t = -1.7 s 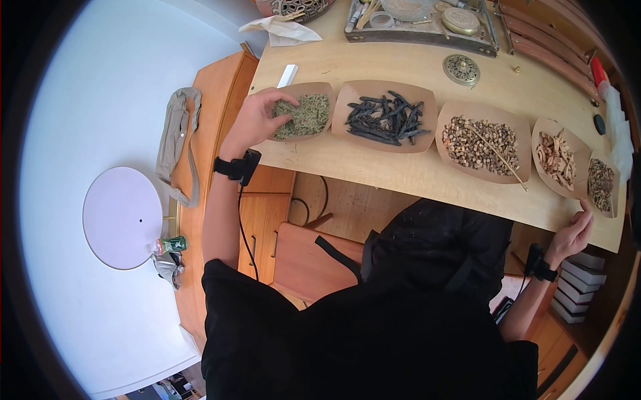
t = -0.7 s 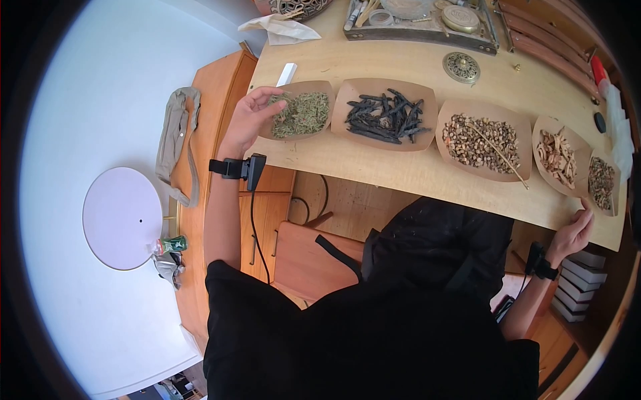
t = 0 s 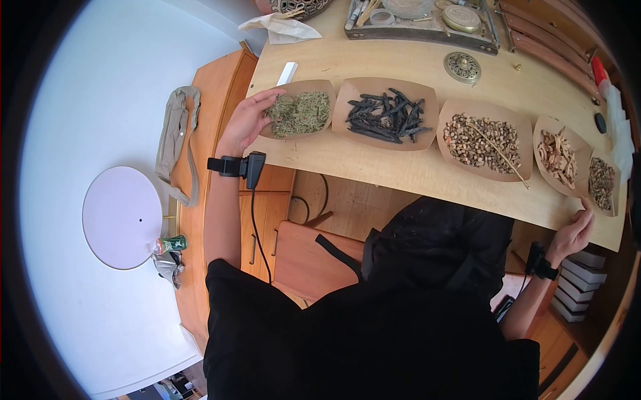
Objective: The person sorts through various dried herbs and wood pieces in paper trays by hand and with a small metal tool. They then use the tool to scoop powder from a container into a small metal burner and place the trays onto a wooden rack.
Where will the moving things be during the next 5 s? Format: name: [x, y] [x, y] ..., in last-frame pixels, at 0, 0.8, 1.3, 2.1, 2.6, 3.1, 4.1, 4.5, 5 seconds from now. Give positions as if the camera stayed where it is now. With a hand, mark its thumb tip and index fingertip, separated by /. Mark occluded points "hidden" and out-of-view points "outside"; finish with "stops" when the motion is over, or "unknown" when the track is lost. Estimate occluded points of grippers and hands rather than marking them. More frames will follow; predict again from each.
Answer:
pinch of dried green herbs: hidden hidden hidden [300, 107] [296, 106] [288, 105] [279, 100] stops
left hand: [273, 96]/[285, 92] [284, 100]/[288, 94] [310, 109]/[298, 100] [319, 118]/[308, 98] [313, 117]/[306, 96] [302, 116]/[301, 100] [293, 103]/[290, 93] stops

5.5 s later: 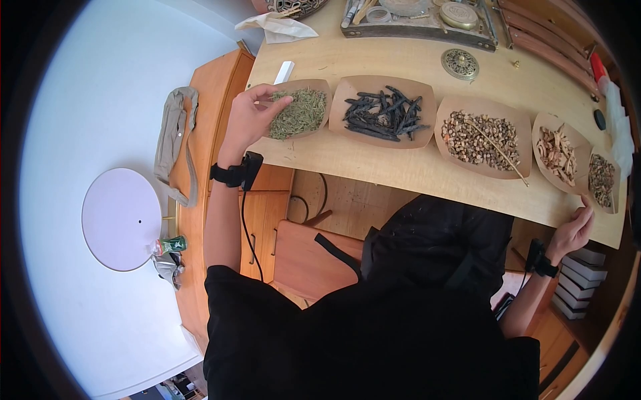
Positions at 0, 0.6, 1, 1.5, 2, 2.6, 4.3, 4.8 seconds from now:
pinch of dried green herbs: hidden hidden hidden hidden hidden [286, 115] [281, 109] [277, 102]
left hand: [289, 101]/[280, 93] [286, 100]/[281, 98] [285, 101]/[282, 101] [284, 101]/[282, 103] [289, 107]/[286, 102] [300, 129]/[303, 100] [289, 117]/[292, 103] [287, 109]/[289, 97]

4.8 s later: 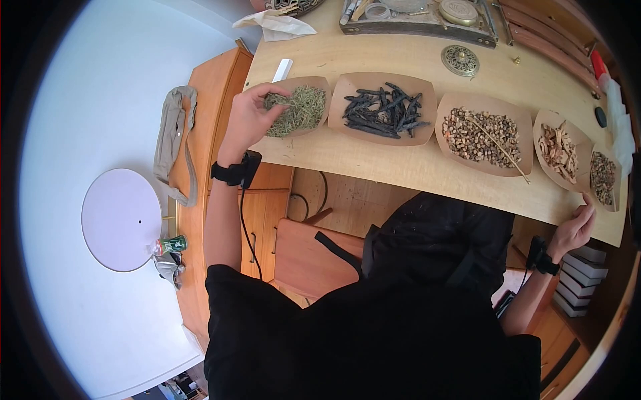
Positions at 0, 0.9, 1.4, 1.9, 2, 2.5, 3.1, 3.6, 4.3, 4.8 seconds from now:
pinch of dried green herbs: hidden hidden hidden [282, 117] [281, 115] [274, 105] [278, 101] hidden hidden hidden
left hand: [286, 107]/[288, 95] [281, 103]/[283, 85] [281, 110]/[289, 92] [276, 129]/[309, 101] [276, 126]/[306, 100] [278, 115]/[287, 101] [273, 98]/[283, 91] [292, 105]/[288, 97] [378, 116]/[375, 107] [416, 120]/[420, 100]

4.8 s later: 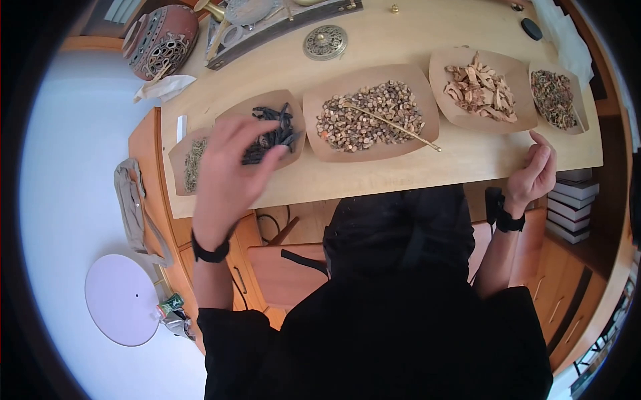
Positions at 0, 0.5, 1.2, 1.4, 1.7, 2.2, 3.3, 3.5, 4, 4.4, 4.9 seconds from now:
handful of pale wood chips: hidden hidden hidden hidden hidden hidden [497, 93] [479, 91] [500, 78] [519, 77] [497, 81]
left hand: [273, 144]/[267, 123] [370, 142]/[372, 116] [355, 121]/[355, 113] [348, 109]/[354, 102] [336, 99]/[349, 96] [363, 143]/[372, 119] [397, 167]/[394, 133] stops
right hand: [546, 146]/[534, 129] [542, 147]/[532, 131] [540, 149]/[529, 133] [541, 149]/[529, 133] [542, 150]/[530, 132] [540, 149]/[529, 132] [506, 110]/[515, 88] [478, 104]/[476, 69] [496, 84]/[493, 68] [529, 83]/[514, 64] [516, 82]/[501, 74]

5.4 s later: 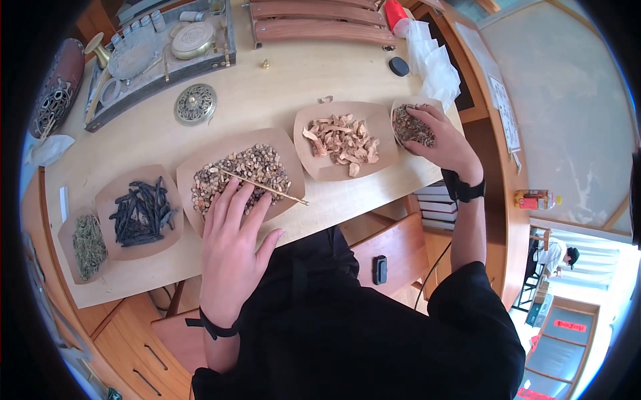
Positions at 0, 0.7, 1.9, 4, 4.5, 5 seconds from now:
pinch of mixed dried herbs and petals: hidden [421, 126] [438, 124] [419, 126] [433, 120] [432, 125]
right hand: [415, 138]/[411, 110] [418, 132]/[415, 119] [449, 116]/[439, 109] [414, 131]/[409, 120] [432, 118]/[429, 112] [442, 118]/[433, 110]

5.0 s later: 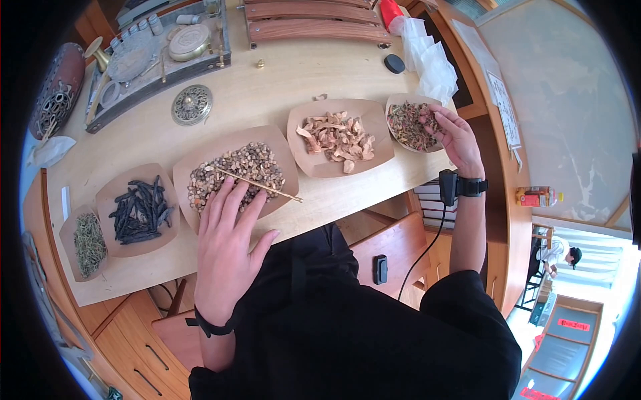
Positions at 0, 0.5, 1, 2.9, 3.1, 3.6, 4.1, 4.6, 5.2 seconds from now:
pinch of mixed dried herbs and petals: [429, 121] [431, 119] [432, 119] [409, 124] [414, 121] [442, 111] [442, 115] [442, 119] hidden
left hand: [271, 232]/[260, 195] [270, 232]/[260, 194] [270, 232]/[259, 195] [271, 231]/[260, 195] [270, 231]/[260, 195] [266, 223]/[264, 200] [266, 216]/[266, 198] [417, 140]/[407, 110] [459, 91]/[434, 88]
right hand: [439, 114]/[429, 106] [441, 121]/[429, 105] [444, 125]/[429, 100] [405, 129]/[402, 117] [408, 125]/[406, 115] [451, 106]/[442, 101] [452, 98]/[452, 115] [446, 104]/[442, 92] [459, 103]/[442, 83]

